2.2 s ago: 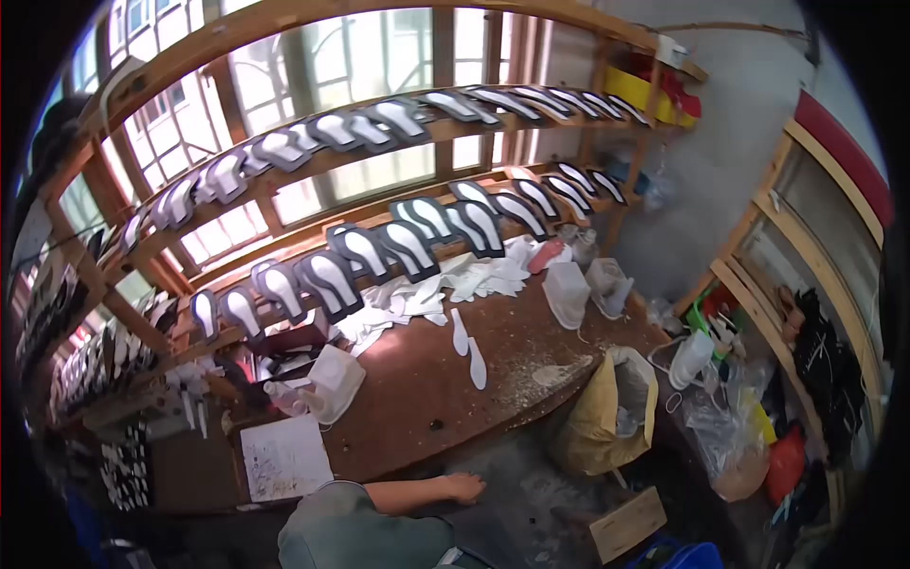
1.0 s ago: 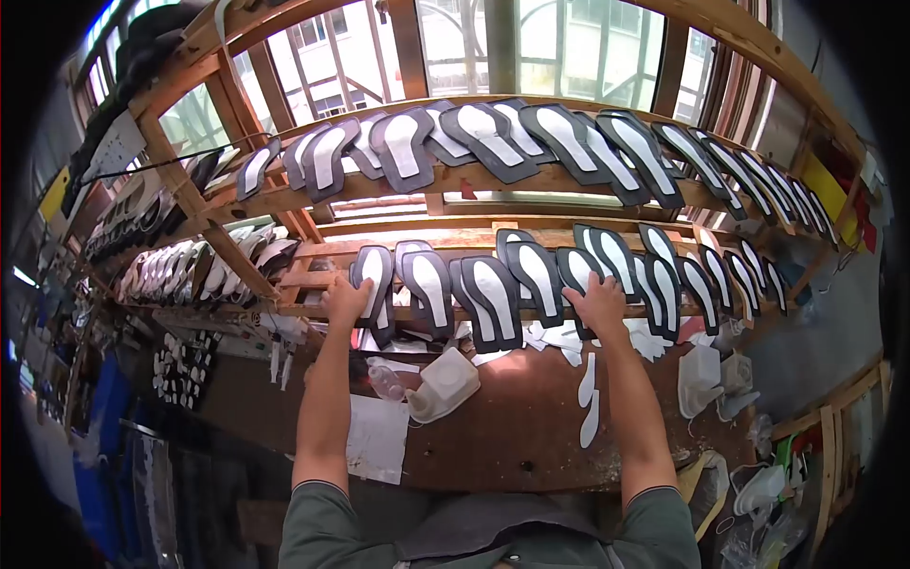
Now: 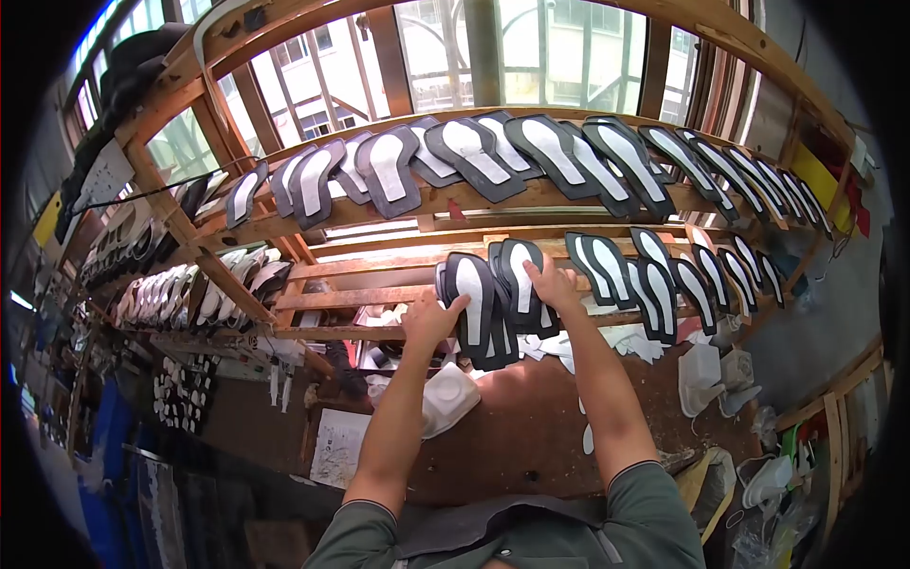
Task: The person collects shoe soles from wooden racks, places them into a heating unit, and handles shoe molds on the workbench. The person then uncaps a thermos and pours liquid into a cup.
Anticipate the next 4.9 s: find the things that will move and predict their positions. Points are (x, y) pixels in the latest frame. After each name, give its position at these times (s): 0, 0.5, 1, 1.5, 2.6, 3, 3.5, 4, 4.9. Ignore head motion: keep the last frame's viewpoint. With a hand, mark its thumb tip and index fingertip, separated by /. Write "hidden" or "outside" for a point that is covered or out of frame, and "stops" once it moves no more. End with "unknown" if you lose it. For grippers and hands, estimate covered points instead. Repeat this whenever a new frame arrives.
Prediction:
stack of black soles with white inserts: (469, 299) (466, 305) (500, 372) (501, 462) (492, 442) (448, 454) (462, 452) (360, 447) (185, 442)
left hand: (461, 294)/(429, 293) (460, 287)/(462, 281) (467, 405)/(460, 346) (480, 455)/(479, 446) (486, 452)/(468, 429) (425, 451)/(435, 437) (436, 449)/(445, 436) (364, 462)/(379, 444) (198, 446)/(203, 429)
right hand: (522, 270)/(548, 255) (534, 256)/(533, 250) (505, 398)/(518, 352) (523, 478)/(524, 439) (506, 462)/(513, 448) (598, 290)/(620, 281) (602, 288)/(609, 281) (412, 490)/(395, 469) (212, 465)/(218, 429)

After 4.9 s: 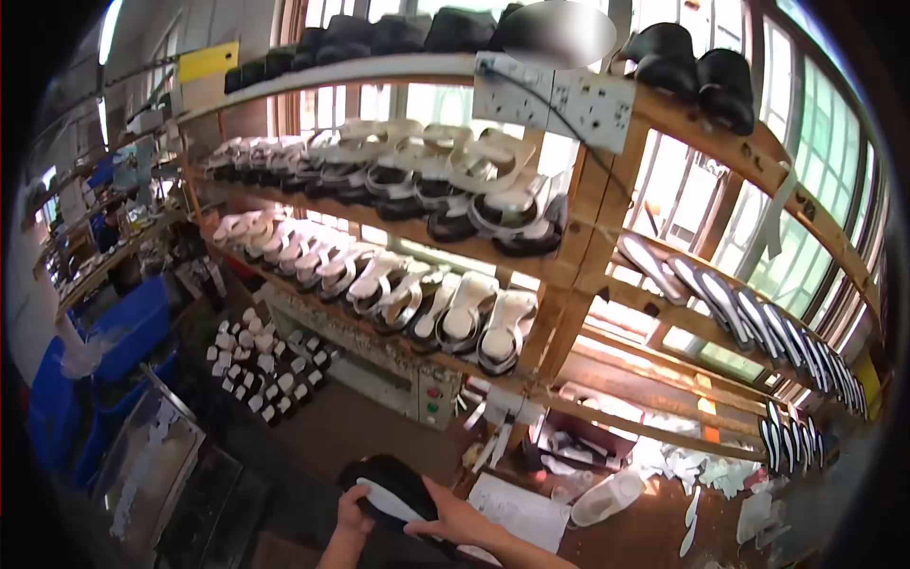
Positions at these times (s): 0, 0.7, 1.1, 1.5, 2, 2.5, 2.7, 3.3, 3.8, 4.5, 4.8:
stack of black soles with white inserts: (390, 494) (343, 459) (338, 446) (332, 433) (342, 410) (362, 393) (377, 368) hidden hidden hidden hidden
left hand: (366, 488)/(372, 464) (316, 435)/(329, 438) (322, 439)/(324, 429) (294, 414)/(314, 413) (321, 403)/(330, 393) (318, 413)/(316, 403) (322, 418)/(317, 406) (328, 422)/(325, 414) (372, 530)/(372, 526) outside outside
right hand: (412, 527)/(426, 481) (540, 81)/(578, 89) (355, 469)/(381, 422) (344, 458)/(368, 434) (348, 438)/(368, 406) (358, 388)/(381, 385) (377, 357)/(387, 365) (334, 446)/(340, 439) outside unknown

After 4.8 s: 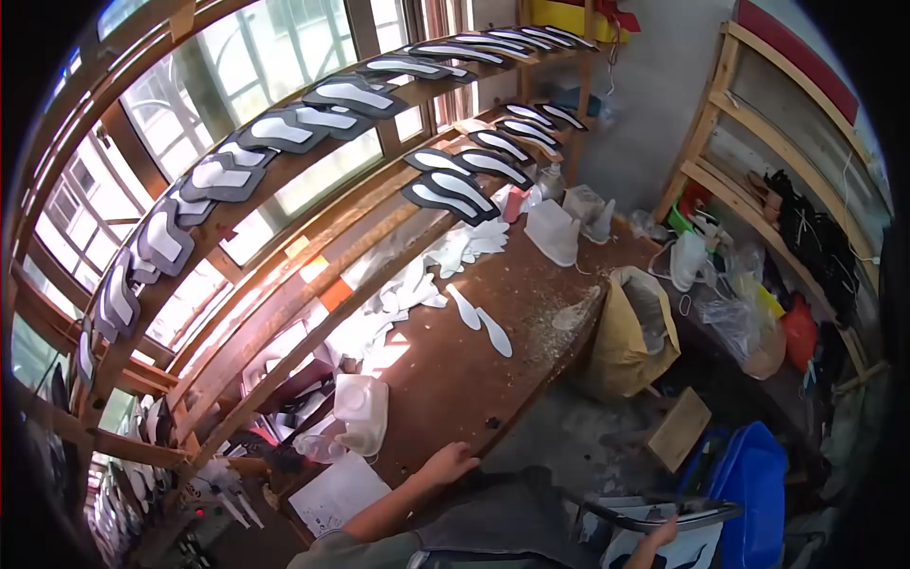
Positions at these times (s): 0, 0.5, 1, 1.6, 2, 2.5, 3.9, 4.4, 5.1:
stack of black soles with white inserts: (449, 196) (457, 196) (456, 197) (409, 220) (411, 202) (401, 204) (379, 242) (430, 218) (398, 211)
bunch of tan soles with white inserts: hidden hidden hidden hidden (484, 163) (484, 163) (484, 163) (484, 163) (524, 143)
left hand: (476, 462)/(466, 450) (458, 178)/(406, 188) (454, 186)/(408, 177) (407, 204)/(397, 204) (395, 188)/(406, 184) (397, 182)/(381, 184) (367, 223)/(360, 225) (416, 195)/(414, 197) (407, 191)/(366, 181)
right hand: (678, 515)/(677, 529) (571, 224)/(574, 216) (509, 147)/(512, 142) (463, 166)/(468, 154) (443, 181)/(454, 161) (532, 133)/(541, 128) (562, 114)/(569, 118) (566, 113)/(568, 127) (534, 144)/(549, 130)

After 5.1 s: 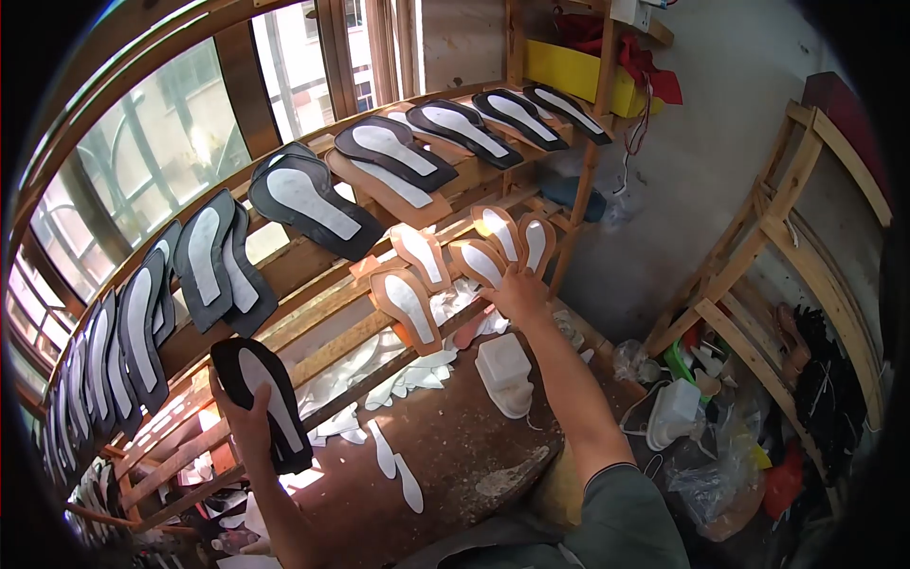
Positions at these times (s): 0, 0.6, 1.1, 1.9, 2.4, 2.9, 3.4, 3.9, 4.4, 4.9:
stack of black soles with white inserts: (264, 403) (259, 408) (261, 410) (260, 411) (252, 498) outside outside outside outside outside
bunch of tan soles with white inserts: (482, 265) (527, 229) (488, 227) (393, 287) (287, 419) (227, 527) outside outside outside hidden
left hand: (268, 388)/(227, 365) (253, 396)/(222, 381) (251, 400)/(225, 391) (248, 401)/(229, 391) (224, 483)/(243, 466) outside unknown
right hand: (480, 290)/(510, 263) (526, 241)/(544, 235) (488, 254)/(503, 225) (401, 324)/(413, 284) (293, 483)/(265, 469) outside/(249, 554) outside outside outside outside

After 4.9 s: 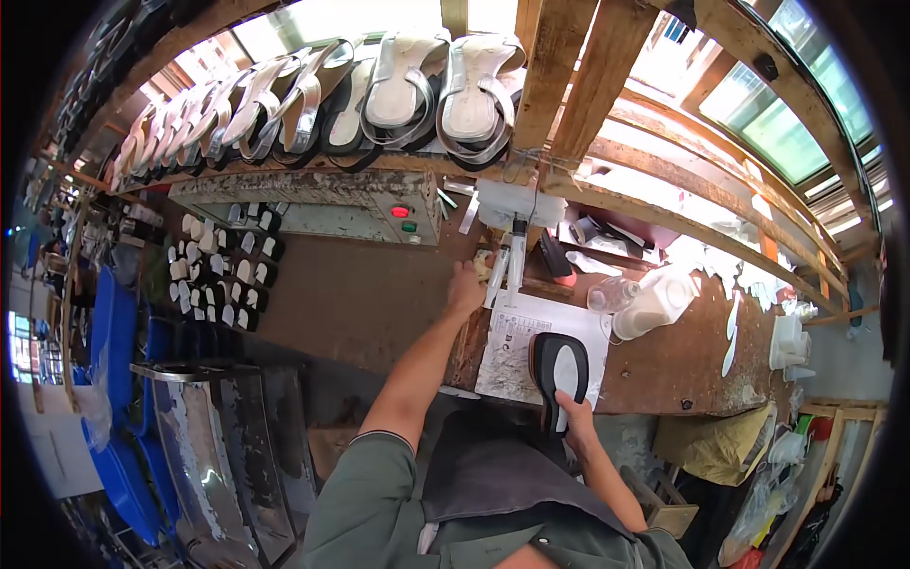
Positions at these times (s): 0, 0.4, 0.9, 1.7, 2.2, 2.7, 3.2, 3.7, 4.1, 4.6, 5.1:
stack of black soles with white inserts: (560, 377) (527, 376) (475, 292) hidden hidden hidden hidden (472, 312) stops
stack of black soles with white inserts: hidden hidden hidden outside outside (792, 75) hidden (683, 347) (692, 352) (683, 332) (632, 385)
hammer with wooden handle: (476, 292) (382, 339) (365, 335) stops
left hand: (482, 283)/(468, 269) (357, 322)/(357, 303) (420, 365)/(409, 352) (764, 10)/outside unknown
right hand: (556, 397)/(553, 392) (528, 391)/(524, 388) (465, 309)/(465, 316) unknown

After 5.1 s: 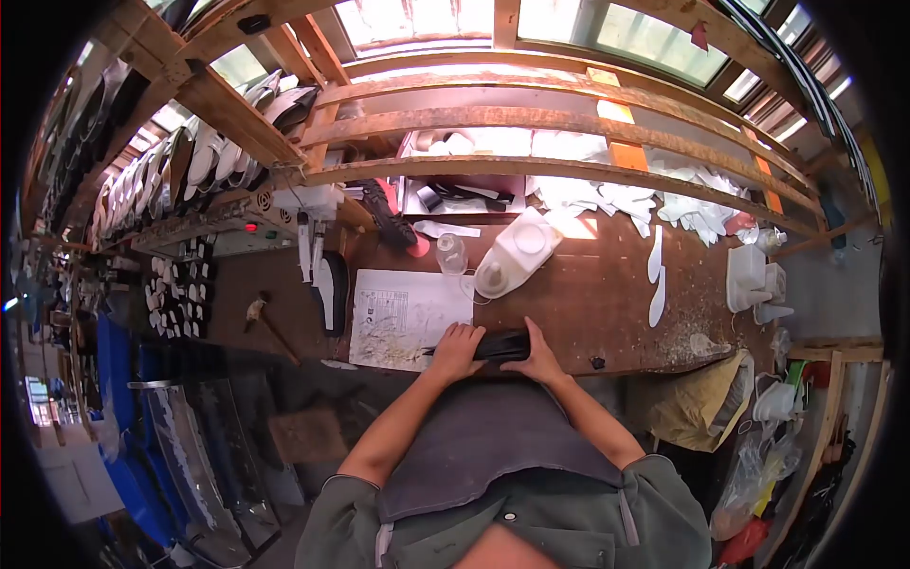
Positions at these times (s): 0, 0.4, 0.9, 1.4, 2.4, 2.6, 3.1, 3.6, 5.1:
stack of black soles with white inserts: (500, 344) (485, 353) (474, 336) (423, 349) (393, 334) (396, 335) (412, 328) (435, 318) (408, 306)
left hand: (481, 363)/(483, 332) (465, 369)/(461, 341) (478, 358)/(474, 342) (430, 364)/(426, 349) (405, 374)/(407, 352) (399, 384)/(403, 357) (409, 345)/(421, 315) (469, 370)/(445, 312) (409, 312)/(383, 311)
right hand: (502, 369)/(526, 317) (500, 362)/(506, 320) (488, 320)/(488, 305) (642, 287)/(645, 254) (771, 53)/(782, 48) (770, 58)/(770, 36) outside (494, 417)/(495, 331) (464, 384)/(464, 363)

